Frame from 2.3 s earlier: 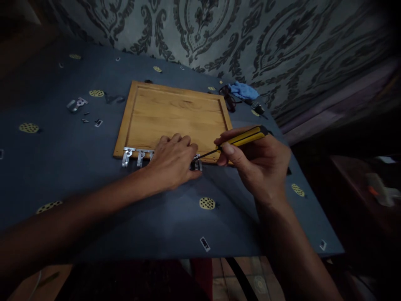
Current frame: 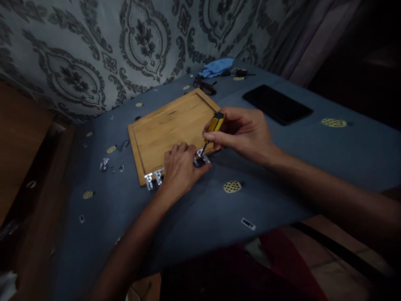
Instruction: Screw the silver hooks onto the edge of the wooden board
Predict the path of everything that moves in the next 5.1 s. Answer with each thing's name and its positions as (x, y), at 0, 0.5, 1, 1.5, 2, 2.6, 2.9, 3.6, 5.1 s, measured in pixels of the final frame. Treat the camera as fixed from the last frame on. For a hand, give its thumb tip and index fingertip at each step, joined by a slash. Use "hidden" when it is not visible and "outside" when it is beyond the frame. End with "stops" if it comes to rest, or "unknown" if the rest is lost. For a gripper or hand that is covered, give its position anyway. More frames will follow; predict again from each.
yellow and black screwdriver: (212, 131) (207, 134) (222, 122) (218, 125) (218, 127) (214, 128) (215, 129) (215, 132) (220, 131)
right hand: (198, 143)/(208, 134) (196, 149)/(208, 141) (209, 130)/(215, 126) (205, 134)/(213, 131) (206, 137)/(213, 134) (206, 140)/(204, 131) (201, 146)/(212, 140) (203, 146)/(212, 149) (203, 138)/(209, 137)

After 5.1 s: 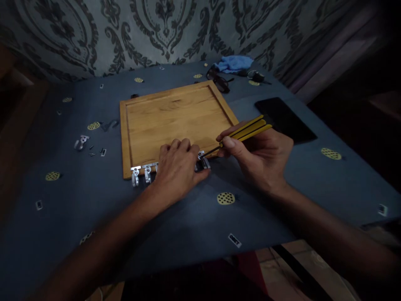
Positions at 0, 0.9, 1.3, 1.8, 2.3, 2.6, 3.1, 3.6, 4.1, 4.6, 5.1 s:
yellow and black screwdriver: (238, 136) (229, 136) (247, 133) (238, 136) (233, 137) (234, 139) (234, 138) (244, 138) (237, 140) (232, 139) (237, 132)
left hand: (206, 168)/(195, 157) (207, 167)/(197, 154) (207, 168)/(195, 157) (206, 168)/(196, 159) (207, 167)/(196, 155) (207, 167)/(196, 155) (207, 167)/(197, 155) (207, 167)/(195, 157) (207, 167)/(196, 156) (205, 170)/(195, 155) (254, 134)/(262, 130)
right hand: (216, 141)/(220, 140) (207, 146)/(221, 150) (226, 138)/(228, 139) (213, 146)/(222, 145) (209, 148)/(217, 145) (217, 149)/(212, 152) (207, 148)/(215, 149) (223, 141)/(221, 145) (217, 145)/(217, 147) (209, 147)/(218, 151) (216, 146)/(224, 152)

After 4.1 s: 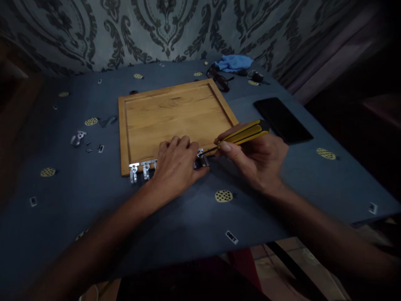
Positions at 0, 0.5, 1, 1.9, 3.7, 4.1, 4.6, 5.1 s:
yellow and black screwdriver: (236, 137) (231, 136) (237, 129) (222, 124) (220, 120) (220, 130) (210, 129) (214, 132)
left hand: (205, 165)/(195, 154) (204, 167)/(194, 153) (254, 130)/(262, 126) (238, 120)/(242, 123) (235, 116)/(240, 115) (236, 116)/(245, 113) (226, 109)/(225, 115) (228, 112)/(233, 111)
right hand: (216, 142)/(216, 145) (209, 143)/(217, 149) (216, 142)/(223, 149) (202, 180)/(197, 154) (199, 169)/(200, 154) stops

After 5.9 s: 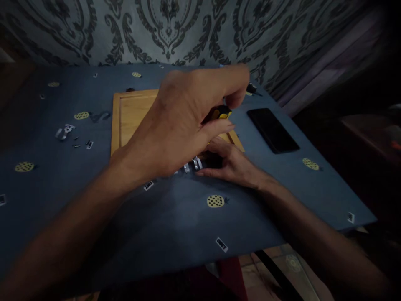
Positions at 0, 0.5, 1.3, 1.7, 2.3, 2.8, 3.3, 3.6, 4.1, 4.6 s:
yellow and black screwdriver: (214, 125) (216, 122) (213, 127) (224, 115) hidden hidden hidden hidden hidden hidden
left hand: (230, 119)/(232, 119) (228, 103)/(237, 101) (226, 121)/(232, 123) (225, 117)/(239, 130) (305, 71)/(253, 115) (274, 122)/(289, 123) (245, 66)/(264, 72) (249, 76)/(259, 85) (250, 86)/(260, 91) (282, 73)/(259, 96)

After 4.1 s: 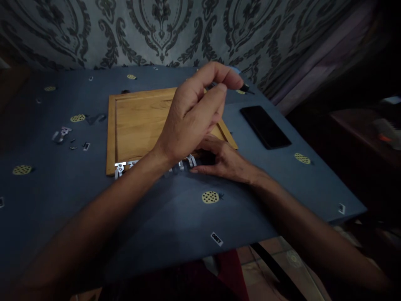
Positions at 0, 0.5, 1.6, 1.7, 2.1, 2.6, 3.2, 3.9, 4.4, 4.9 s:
left hand: (231, 84)/(241, 89) (258, 72)/(241, 94) (295, 49)/(249, 112) (252, 43)/(242, 96) (245, 53)/(235, 96) (250, 70)/(239, 105) (245, 77)/(231, 101) (242, 44)/(236, 83) (240, 39)/(229, 82) (284, 43)/(233, 94)

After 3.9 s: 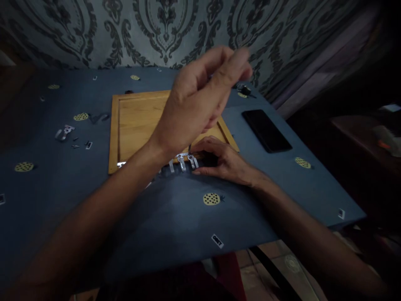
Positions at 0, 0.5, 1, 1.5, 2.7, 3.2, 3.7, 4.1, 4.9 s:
yellow and black screwdriver: (190, 146) (189, 147) hidden hidden hidden (197, 149) (198, 144) (197, 141) hidden
left hand: (250, 49)/(243, 87) (248, 45)/(237, 85) (293, 51)/(239, 98) (250, 75)/(244, 95) (244, 60)/(228, 93) (242, 72)/(238, 101) (244, 83)/(244, 98) (229, 68)/(241, 79) (248, 86)/(241, 102)

